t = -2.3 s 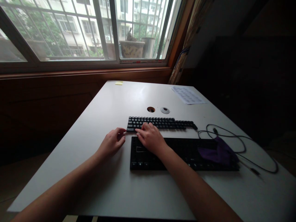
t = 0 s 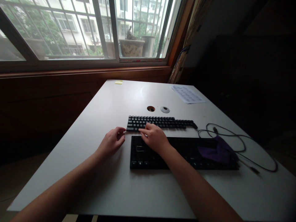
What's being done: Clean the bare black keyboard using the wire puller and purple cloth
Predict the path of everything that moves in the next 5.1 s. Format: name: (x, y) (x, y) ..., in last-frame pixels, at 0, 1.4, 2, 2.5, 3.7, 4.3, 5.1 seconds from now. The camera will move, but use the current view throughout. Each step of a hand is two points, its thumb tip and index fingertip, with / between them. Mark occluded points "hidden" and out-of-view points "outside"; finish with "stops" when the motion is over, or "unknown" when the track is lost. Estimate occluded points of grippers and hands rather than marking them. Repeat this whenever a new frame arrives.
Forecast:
wire keycap puller: (143, 148) (143, 148) (143, 148) (151, 148) (153, 145) (165, 156) (152, 156)
left hand: (125, 136)/(127, 131) (124, 136)/(127, 132) (125, 136)/(127, 132) (122, 133)/(125, 129) (137, 148)/(134, 155) (139, 152)/(137, 158) (138, 154)/(136, 157)
right hand: (142, 133)/(139, 131) (142, 132)/(139, 130) (143, 131)/(140, 129) (154, 151)/(154, 145) (160, 144)/(159, 140) (170, 150)/(169, 153) (149, 154)/(152, 158)

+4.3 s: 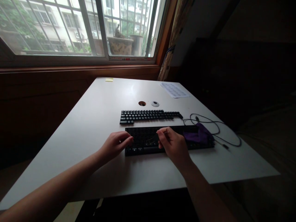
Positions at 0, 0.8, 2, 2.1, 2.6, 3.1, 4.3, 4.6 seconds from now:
wire keycap puller: (155, 138) (145, 140) (158, 137) (157, 134) (141, 133) (141, 132) (142, 133) (143, 135)
left hand: (133, 138)/(131, 144) (132, 142)/(131, 145) (132, 142)/(132, 143) (133, 142)/(134, 141) (132, 138)/(130, 134) (131, 136)/(129, 133) (131, 141)/(132, 139) (131, 141)/(132, 139)
right hand: (159, 133)/(159, 136) (142, 139)/(145, 142) (161, 131)/(161, 134) (160, 128)/(159, 131) (143, 133)/(143, 133) (144, 130)/(144, 130) (146, 129)/(147, 132) (145, 131)/(146, 134)

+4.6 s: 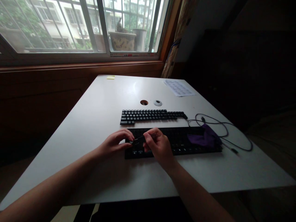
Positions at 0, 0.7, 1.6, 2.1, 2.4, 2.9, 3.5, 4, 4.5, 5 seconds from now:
wire keycap puller: (143, 139) (142, 146) (157, 141) (157, 141) (157, 141) hidden hidden hidden hidden hidden
purple cloth: (205, 138) (205, 138) (205, 138) (208, 132) (196, 133) (151, 134) (152, 135) (153, 135) (152, 135) (150, 135)
black keycap: (134, 142) (134, 145) (132, 136) (132, 138) (132, 140) (134, 143) stops
left hand: (131, 144)/(132, 143) (133, 147)/(135, 145) (130, 137)/(131, 135) (131, 141)/(130, 135) (132, 143)/(133, 140) (134, 148)/(132, 142) (134, 146)/(134, 141) stops
right hand: (145, 135)/(147, 138) (139, 144)/(140, 147) (176, 132)/(178, 135) (194, 139)/(192, 140) (190, 137)/(189, 136) (142, 142)/(138, 140) (139, 145)/(133, 140) (140, 149)/(136, 147) (142, 145)/(142, 140) (139, 148)/(134, 142)

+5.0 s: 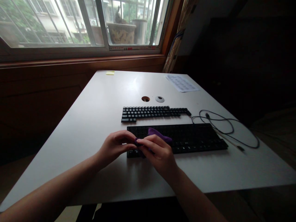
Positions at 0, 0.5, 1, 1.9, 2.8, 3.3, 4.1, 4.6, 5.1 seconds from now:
black keycap: (137, 143) (137, 145) (136, 145) (137, 145) (136, 143) (137, 144) (136, 143) (137, 140) (133, 132)
left hand: (137, 148)/(136, 142) (137, 150)/(137, 144) (137, 150)/(136, 144) (137, 149)/(136, 143) (136, 148)/(137, 142) (137, 148)/(137, 143) (136, 147)/(136, 141) (135, 144)/(134, 138) (132, 136)/(130, 133)
right hand: (142, 147)/(137, 141) (144, 151)/(139, 147) (143, 152)/(136, 145) (144, 152)/(138, 147) (143, 151)/(137, 144) (143, 150)/(137, 144) (144, 148)/(137, 142) (147, 143)/(143, 140) (134, 154)/(136, 146)

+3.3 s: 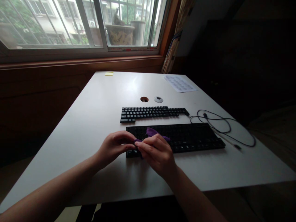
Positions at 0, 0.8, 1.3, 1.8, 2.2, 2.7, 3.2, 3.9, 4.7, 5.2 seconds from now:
black keycap: (136, 144) (135, 143) (136, 140) (132, 133) (131, 132) (136, 138) (135, 140) (136, 140) (132, 136) (135, 141)
left hand: (136, 148)/(136, 143) (135, 147)/(135, 141) (134, 143)/(133, 138) (131, 136)/(128, 133) (130, 133)/(129, 128) (135, 142)/(136, 138) (137, 143)/(137, 140) (135, 143)/(134, 138) (133, 140)/(133, 137) (134, 144)/(134, 141)
right hand: (142, 150)/(136, 143) (142, 148)/(136, 142) (145, 143)/(142, 140) (133, 154)/(135, 146) (143, 143)/(142, 144) (144, 142)/(137, 137) (143, 147)/(136, 140) (144, 144)/(140, 138) (142, 148)/(138, 144) (144, 146)/(140, 139)

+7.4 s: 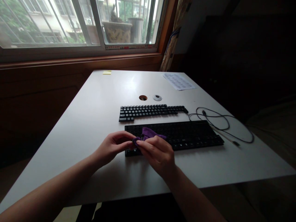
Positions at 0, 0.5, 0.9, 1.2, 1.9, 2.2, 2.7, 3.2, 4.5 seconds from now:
purple cloth: (148, 134) (147, 134) (148, 133) (147, 135) (181, 132) (184, 129) stops
black keycap: (134, 141) (134, 139) (134, 140) (132, 135) (136, 137) (135, 139) (136, 130) (137, 121) (135, 119)
left hand: (133, 144)/(135, 140) (132, 141)/(133, 136) (133, 141)/(133, 139) (131, 136)/(130, 134) (133, 139)/(133, 137) (134, 140)/(132, 139) (132, 136)/(133, 133) (130, 136)/(132, 135) (131, 138)/(133, 139)
right hand: (142, 148)/(137, 142) (146, 143)/(143, 138) (142, 146)/(136, 139) (147, 144)/(143, 140) (170, 127)/(166, 122) (137, 142)/(134, 137) (140, 133)/(137, 130) (138, 122)/(137, 120) (139, 121)/(136, 119)

